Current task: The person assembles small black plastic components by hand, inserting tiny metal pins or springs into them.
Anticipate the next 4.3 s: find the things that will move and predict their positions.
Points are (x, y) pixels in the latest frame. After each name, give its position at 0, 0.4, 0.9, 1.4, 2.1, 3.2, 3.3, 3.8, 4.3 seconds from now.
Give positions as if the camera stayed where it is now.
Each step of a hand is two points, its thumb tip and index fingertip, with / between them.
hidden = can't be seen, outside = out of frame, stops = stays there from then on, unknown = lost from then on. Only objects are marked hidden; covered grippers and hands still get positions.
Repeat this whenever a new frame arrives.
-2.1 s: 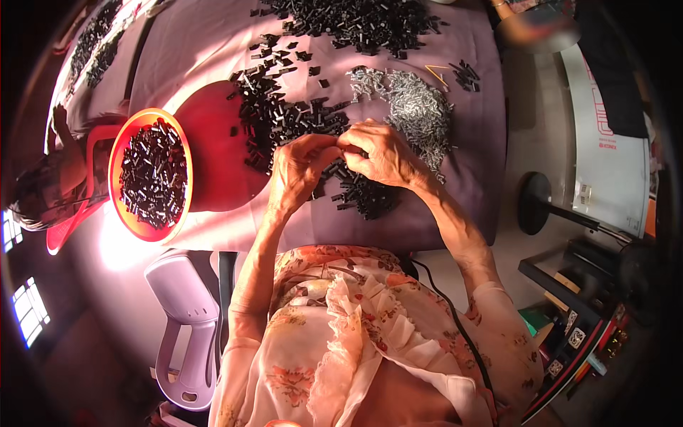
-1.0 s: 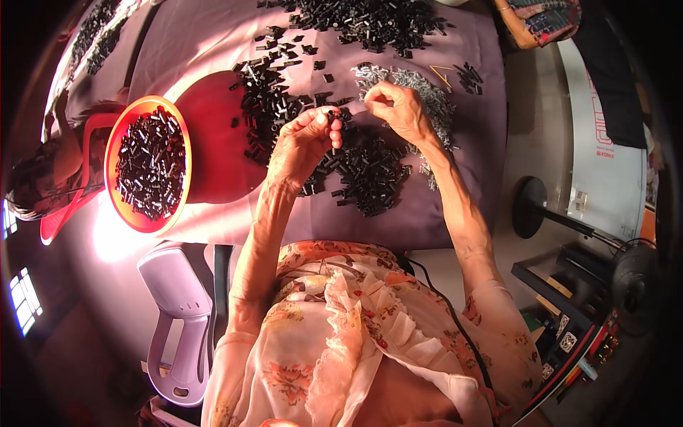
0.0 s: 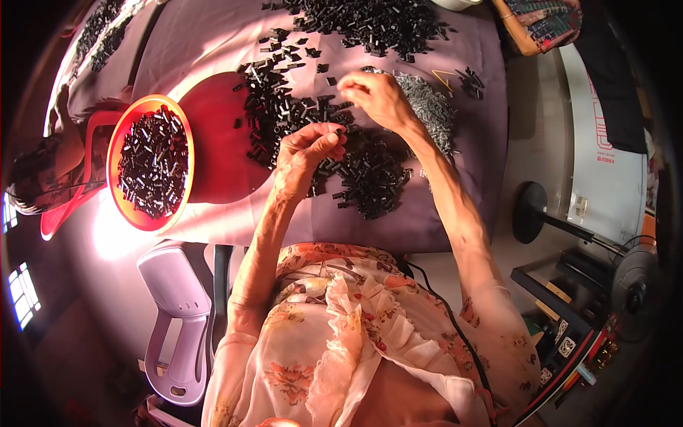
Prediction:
small black plastic clip piece: (339, 132) (323, 114) (353, 105) (359, 107) (361, 106) (364, 117) stops
small black plastic clip piece: hidden hidden (359, 94) (362, 102) (362, 104) (366, 115) stops
left hand: (335, 135)/(340, 132) (319, 117)/(327, 113) (350, 109)/(355, 101) (356, 111)/(362, 104) (353, 110)/(363, 107) (353, 111)/(371, 114) (352, 112)/(370, 113) stops
right hand: (346, 94)/(344, 92) (336, 80)/(338, 83) (361, 93)/(359, 88) (365, 101)/(367, 97) (366, 121)/(366, 98) (359, 131)/(369, 104) (360, 133)/(368, 103) (363, 129)/(370, 107) (370, 127)/(378, 119)

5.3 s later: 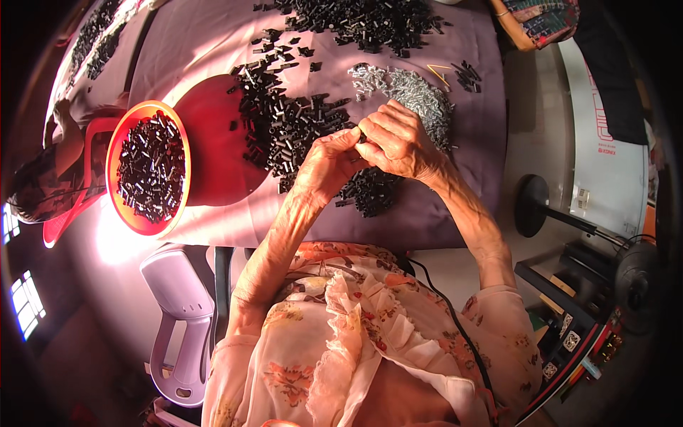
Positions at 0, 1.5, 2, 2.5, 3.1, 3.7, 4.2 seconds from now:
small black plastic clip piece: hidden hidden (338, 145) (331, 119) (345, 127) (350, 125) (351, 119)
left hand: (352, 128)/(361, 136) (181, 157)/(169, 146) (333, 141)/(337, 145) (319, 121)/(332, 112) (337, 125)/(342, 121) (349, 127)/(350, 124) (351, 120)/(352, 119)
right hand: (367, 139)/(370, 131) (346, 117)/(345, 109) (361, 129)/(359, 122) (362, 91)/(366, 92) (354, 123)/(362, 123) (358, 127)/(358, 124) (359, 117)/(361, 121)

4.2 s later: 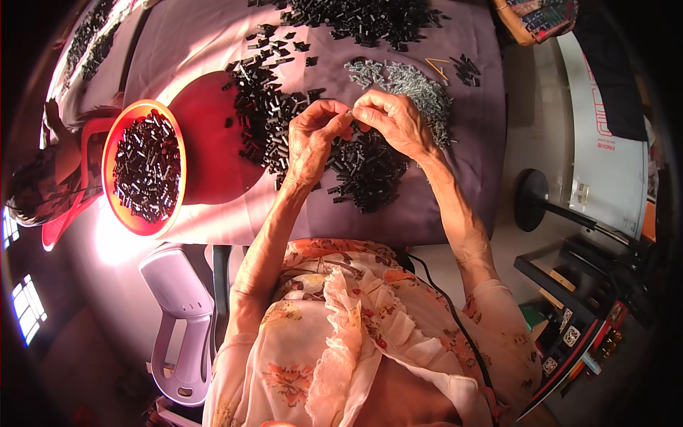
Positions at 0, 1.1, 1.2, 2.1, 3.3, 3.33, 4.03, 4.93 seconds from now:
small black plastic clip piece: (349, 114) (357, 94) (357, 93) (357, 95) (303, 139) (301, 139) (302, 128) (226, 125)
tiny metal spring: (350, 111) (357, 91) (357, 90) (361, 90) hidden hidden hidden hidden
left hand: (348, 115)/(349, 114) (346, 96)/(350, 95) (347, 94)/(352, 93) (345, 92)/(355, 91) (296, 140)/(304, 141) (294, 140)/(302, 140) (294, 129)/(300, 132) (218, 129)/(224, 123)
right hand: (357, 112)/(358, 116) (366, 93)/(365, 92) (366, 93)/(365, 92) (369, 85)/(369, 84) (305, 63)/(304, 60) (300, 62)/(298, 60) (311, 53)/(307, 42) (336, 41)/(344, 21)

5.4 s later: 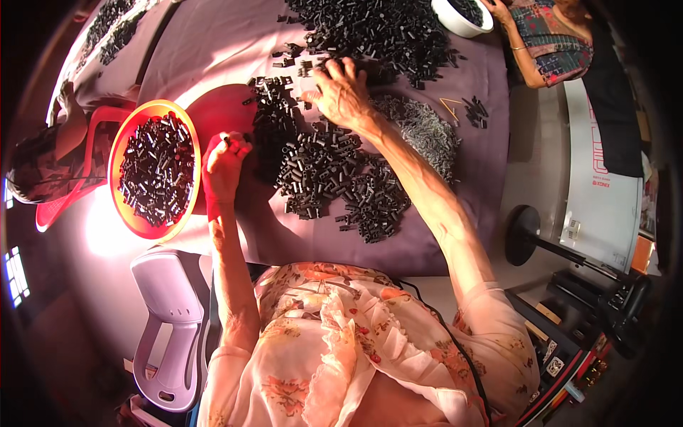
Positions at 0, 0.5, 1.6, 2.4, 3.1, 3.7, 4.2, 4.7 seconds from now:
small black plastic clip piece: (227, 141) (224, 139) (228, 139) (226, 138) (358, 115) (368, 118) (375, 123) (375, 122)
handful of black plastic pieces: (334, 77) (336, 127) (331, 139) (328, 143) hidden hidden hidden hidden
small black plastic clip piece: hidden hidden hidden (325, 106) (363, 105) (372, 112) (377, 119) (378, 119)
left hand: (219, 147)/(226, 134) (219, 148)/(226, 134) (221, 146)/(229, 133) (221, 144)/(227, 133) (352, 121)/(358, 108) (364, 124)/(368, 113) (370, 128)/(375, 119) (370, 126)/(376, 115)
right hand: (301, 98)/(314, 71) (344, 109)/(352, 93) (347, 165)/(342, 162) (336, 106)/(341, 108) (373, 106)/(365, 99) (379, 114)/(374, 108) (385, 115)/(380, 108) (385, 117)/(387, 109)

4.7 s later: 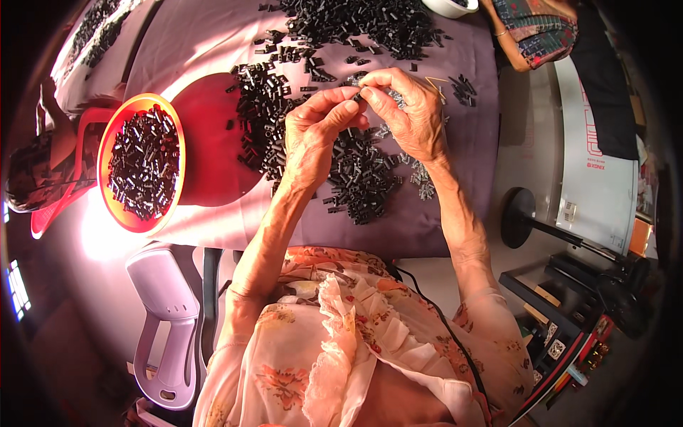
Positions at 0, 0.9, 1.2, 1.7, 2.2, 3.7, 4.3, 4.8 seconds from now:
small black plastic clip piece: (357, 98) (358, 95) (359, 101) (358, 112) (359, 118) hidden hidden hidden
small black plastic clip piece: (360, 95) (361, 93) (361, 99) (361, 110) (360, 117) hidden hidden hidden
left hand: (353, 103)/(358, 92) (348, 100)/(355, 95) (346, 101)/(358, 99) (347, 104)/(365, 105) (347, 112)/(361, 112) (288, 126)/(285, 117) (342, 96)/(347, 91) (325, 84)/(335, 84)
right hand: (367, 93)/(369, 84) (361, 112)/(365, 79) (364, 112)/(359, 84) (359, 119)/(364, 103) (364, 123)/(371, 117) (341, 111)/(346, 109) (380, 100)/(377, 94) (364, 107)/(365, 105)

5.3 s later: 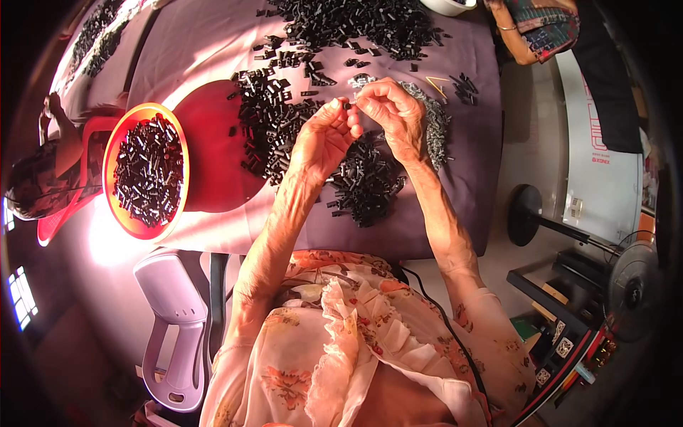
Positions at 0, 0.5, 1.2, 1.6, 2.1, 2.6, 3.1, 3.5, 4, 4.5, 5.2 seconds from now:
small black plastic clip piece: (347, 106) (354, 113) (347, 159) (339, 140) (334, 132) (346, 128) (351, 128) (354, 131) (356, 130) (356, 128) (356, 123)
tiny metal spring: (354, 101) (355, 109) (348, 157) hidden hidden hidden hidden hidden hidden hidden hidden
left hand: (331, 102)/(343, 101) (359, 121)/(356, 103) (349, 163)/(347, 147) (338, 145)/(337, 137) (336, 140)/(333, 128) (348, 136)/(346, 125) (353, 136)/(350, 123) (353, 137)/(350, 127) (356, 135)/(352, 125) (357, 134)/(354, 128) (355, 126)/(357, 123)
right hand: (363, 99)/(362, 100) (363, 106)/(364, 105) (352, 159)/(353, 155) (359, 116)/(352, 108) (359, 119)/(360, 116) (359, 125)/(355, 120) (363, 123)/(360, 117) (366, 123)/(367, 122) (367, 123)/(363, 119) (368, 121)/(365, 120) (363, 119)/(361, 107)

